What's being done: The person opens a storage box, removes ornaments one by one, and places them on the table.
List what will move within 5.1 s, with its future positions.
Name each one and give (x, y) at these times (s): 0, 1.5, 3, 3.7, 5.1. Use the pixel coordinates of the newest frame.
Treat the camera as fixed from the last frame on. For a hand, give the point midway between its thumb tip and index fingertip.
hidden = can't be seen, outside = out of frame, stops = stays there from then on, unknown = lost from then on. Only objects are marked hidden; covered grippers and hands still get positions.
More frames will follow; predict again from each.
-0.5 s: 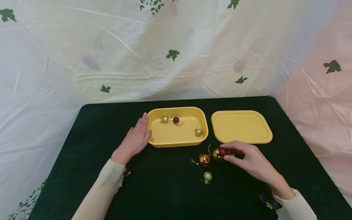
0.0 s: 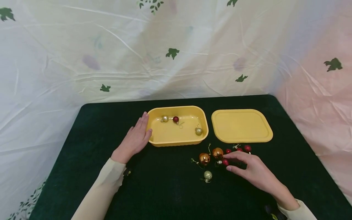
small red ball ornament: (225, 162) (221, 172) stops
right hand: (225, 162) (221, 172) (207, 135) (182, 121) (175, 120)

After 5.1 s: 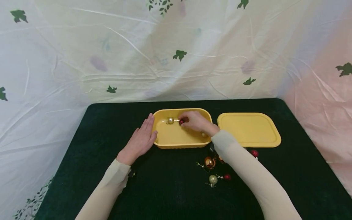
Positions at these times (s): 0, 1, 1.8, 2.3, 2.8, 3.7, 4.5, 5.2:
small dark red ball ornament: (181, 122) (182, 117) (191, 122) (198, 125) (208, 129) (231, 143) (235, 160) (236, 169)
right hand: (180, 122) (182, 118) (191, 122) (198, 126) (207, 129) (232, 143) (236, 160) (236, 169)

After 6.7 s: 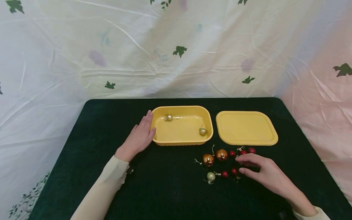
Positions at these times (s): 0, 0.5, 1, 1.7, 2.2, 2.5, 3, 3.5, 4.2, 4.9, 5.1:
small smooth gold ball ornament: (169, 117) (169, 117) (169, 117) (169, 117) (169, 117) (169, 117) (169, 117) (170, 119) (172, 125) (175, 120) (177, 119)
right hand: (237, 165) (233, 143) (211, 126) (184, 117) (173, 115) (170, 115) (168, 118) (168, 121) (172, 125) (175, 121) (177, 120)

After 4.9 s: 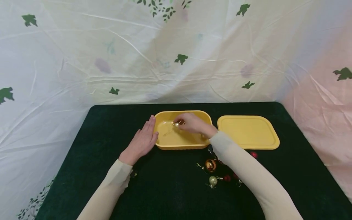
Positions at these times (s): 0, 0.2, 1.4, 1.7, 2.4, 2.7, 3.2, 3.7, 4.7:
small smooth gold ball ornament: (177, 125) (179, 124) (197, 127) (202, 129) (215, 135) (220, 137) (229, 144) (237, 151) (248, 164)
right hand: (177, 125) (179, 124) (197, 127) (202, 130) (214, 135) (220, 138) (228, 144) (236, 151) (247, 164)

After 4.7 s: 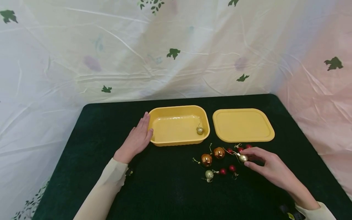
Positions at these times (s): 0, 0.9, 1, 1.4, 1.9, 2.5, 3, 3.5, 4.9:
small smooth gold ball ornament: (243, 158) (243, 165) stops
right hand: (242, 158) (243, 165) (243, 166) (242, 165) (243, 165) (237, 146) (219, 132) (213, 128) (209, 130)

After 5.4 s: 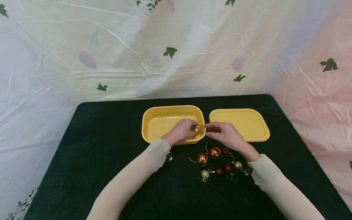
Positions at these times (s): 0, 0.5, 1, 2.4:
small glittery gold ball ornament: (196, 130) (196, 130) (195, 126) (193, 158)
left hand: (199, 130) (199, 130) (196, 126) (194, 157)

